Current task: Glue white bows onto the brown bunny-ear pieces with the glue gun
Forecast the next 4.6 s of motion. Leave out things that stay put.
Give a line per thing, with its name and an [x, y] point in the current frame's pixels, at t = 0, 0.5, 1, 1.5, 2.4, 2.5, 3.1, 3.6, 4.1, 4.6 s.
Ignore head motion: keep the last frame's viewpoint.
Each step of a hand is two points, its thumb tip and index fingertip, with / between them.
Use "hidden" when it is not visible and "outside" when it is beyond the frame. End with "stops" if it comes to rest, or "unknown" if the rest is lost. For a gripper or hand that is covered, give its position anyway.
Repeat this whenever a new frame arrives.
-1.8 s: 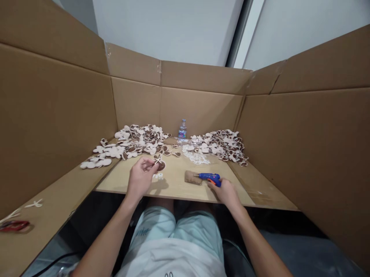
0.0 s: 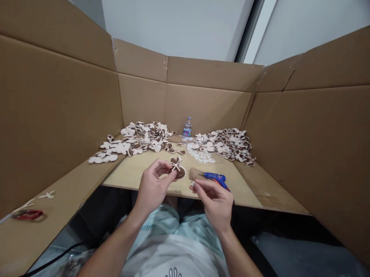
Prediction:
blue hot glue gun: [217, 179] [217, 179] [217, 179] [217, 179] [217, 179] [217, 179] [217, 179] [217, 179] [220, 179] [221, 166]
brown bunny piece with bow: [177, 168] [180, 169] [182, 170] [185, 172] [188, 175] [186, 179] [189, 194] hidden hidden hidden
small white decoration: [193, 185] [187, 184] [185, 181] [187, 180] [186, 184] hidden hidden hidden hidden hidden
left hand: [178, 171]/[172, 171] [180, 172]/[175, 172] [182, 174]/[177, 174] [185, 177]/[180, 176] [185, 179]/[186, 180] [190, 186]/[186, 181] [191, 204]/[190, 191] [150, 158]/[147, 157] [133, 147]/[130, 144] [167, 158]/[161, 155]
right hand: [195, 184]/[194, 183] [188, 184]/[189, 185] [188, 181]/[189, 185] [191, 179]/[197, 179] [195, 178]/[196, 167] [192, 181]/[191, 176] [196, 197]/[193, 196] [215, 181]/[220, 164] [221, 184]/[219, 185] [215, 176]/[215, 175]

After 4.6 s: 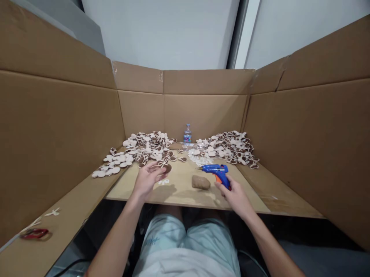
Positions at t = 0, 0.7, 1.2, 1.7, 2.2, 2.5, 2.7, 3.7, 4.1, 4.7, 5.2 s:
blue hot glue gun: [219, 172] [211, 179] [213, 179] [218, 176] [222, 179] [218, 186] [221, 188] stops
brown bunny piece with bow: [164, 165] [177, 178] [177, 178] [177, 178] [158, 166] [159, 167] [158, 168] [157, 169] [158, 169] [158, 167] [169, 170]
small white decoration: hidden hidden hidden hidden hidden hidden hidden hidden hidden [171, 179] [177, 187]
left hand: [166, 167]/[161, 165] [181, 182]/[179, 175] [181, 183]/[178, 176] [179, 183]/[178, 177] [162, 169]/[157, 163] [160, 168]/[154, 164] [159, 169]/[153, 168] [156, 169]/[151, 167] [157, 169]/[152, 168] [157, 171]/[153, 169] [168, 179]/[169, 174]
right hand: [216, 182]/[217, 181] [210, 190]/[210, 188] [213, 189]/[212, 187] [216, 187]/[217, 187] [219, 185]/[222, 189] [215, 188]/[221, 186] [193, 189]/[191, 187] unknown

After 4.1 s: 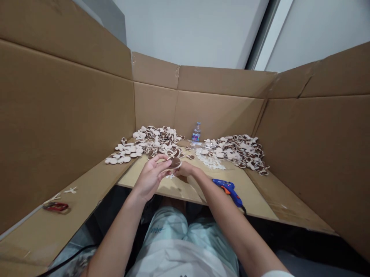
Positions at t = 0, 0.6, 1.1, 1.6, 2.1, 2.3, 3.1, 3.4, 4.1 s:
brown bunny piece with bow: [174, 161] [174, 160] [186, 163] [188, 166] [189, 169] [191, 171] [190, 171] [189, 168] [188, 167]
small white decoration: hidden [181, 174] [194, 181] [194, 177] [196, 178] [195, 181] [192, 179] [192, 176] [194, 172]
left hand: [174, 161]/[168, 159] [174, 163]/[169, 161] [184, 172]/[186, 167] [191, 178]/[188, 172] [192, 180]/[187, 177] [193, 183]/[187, 179] [194, 181]/[184, 175] [193, 176]/[186, 173] [186, 169]/[188, 170]
right hand: [171, 171]/[170, 167] [180, 174]/[182, 174] [199, 183]/[204, 182] [199, 180]/[206, 180] [200, 181]/[205, 183] [198, 181]/[206, 179] [219, 184]/[219, 183] [258, 188]/[256, 187] [198, 187]/[197, 193]

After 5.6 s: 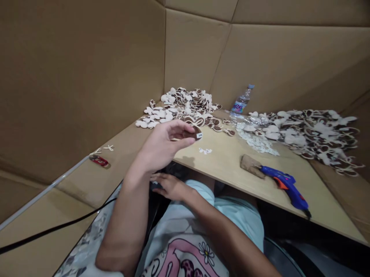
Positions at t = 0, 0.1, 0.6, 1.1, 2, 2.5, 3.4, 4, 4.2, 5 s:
brown bunny piece with bow: [193, 129] [190, 128] [242, 144] [226, 158] [236, 161] stops
small white decoration: [199, 135] [196, 135] [249, 156] [227, 162] [237, 164] stops
left hand: [199, 141]/[196, 134] [194, 139]/[192, 132] [240, 159]/[241, 153] [227, 159]/[225, 156] [255, 187]/[261, 198] [289, 232]/[343, 263] [231, 189]/[239, 200] [293, 248]/[322, 260] [293, 245]/[339, 273] [263, 221]/[289, 240]
right hand: [153, 191]/[147, 182] [159, 193]/[153, 184] [200, 192]/[194, 180] [224, 195]/[218, 184] [237, 213]/[233, 199] [245, 210]/[236, 208] [239, 229]/[234, 208] [242, 232]/[250, 243] [251, 234]/[259, 246] [248, 227]/[248, 222]

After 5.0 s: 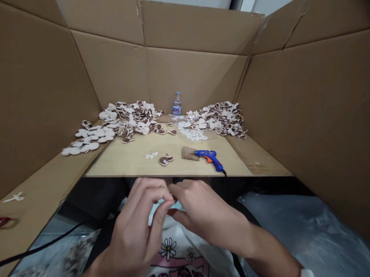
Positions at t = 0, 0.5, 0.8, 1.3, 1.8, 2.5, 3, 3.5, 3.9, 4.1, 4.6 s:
left hand: [162, 200]/[173, 204] [179, 213]/[193, 209] [187, 222]/[195, 206] [185, 214]/[194, 201] [171, 196]/[182, 207] [143, 183]/[146, 189] [155, 215]/[171, 214] [149, 224]/[162, 222] [152, 216]/[174, 219] [153, 214]/[172, 219] [135, 200]/[143, 200]
right hand: [174, 209]/[174, 205] [179, 211]/[176, 205] [174, 201]/[179, 203] [171, 196]/[169, 197] [168, 200]/[168, 202] [167, 204]/[152, 195] [165, 208]/[156, 199] [168, 205]/[156, 197] [169, 204]/[158, 197] [169, 204]/[159, 198] [171, 206]/[159, 200]

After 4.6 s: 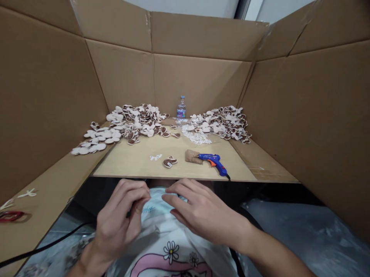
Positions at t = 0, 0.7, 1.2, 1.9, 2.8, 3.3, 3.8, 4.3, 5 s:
left hand: [141, 199]/[150, 200] [116, 197]/[120, 200] [145, 202]/[147, 210] [150, 203]/[152, 199] [156, 198]/[148, 197] [156, 197]/[152, 194] [163, 203]/[157, 200] [150, 196]/[146, 196] [152, 195]/[149, 192]
right hand: [176, 207]/[164, 201] [225, 224]/[213, 220] [157, 221]/[157, 197] [163, 201]/[162, 194] [167, 223]/[166, 192] [170, 200]/[169, 198] [171, 204]/[166, 201] [154, 225]/[155, 197] [164, 206]/[157, 200]

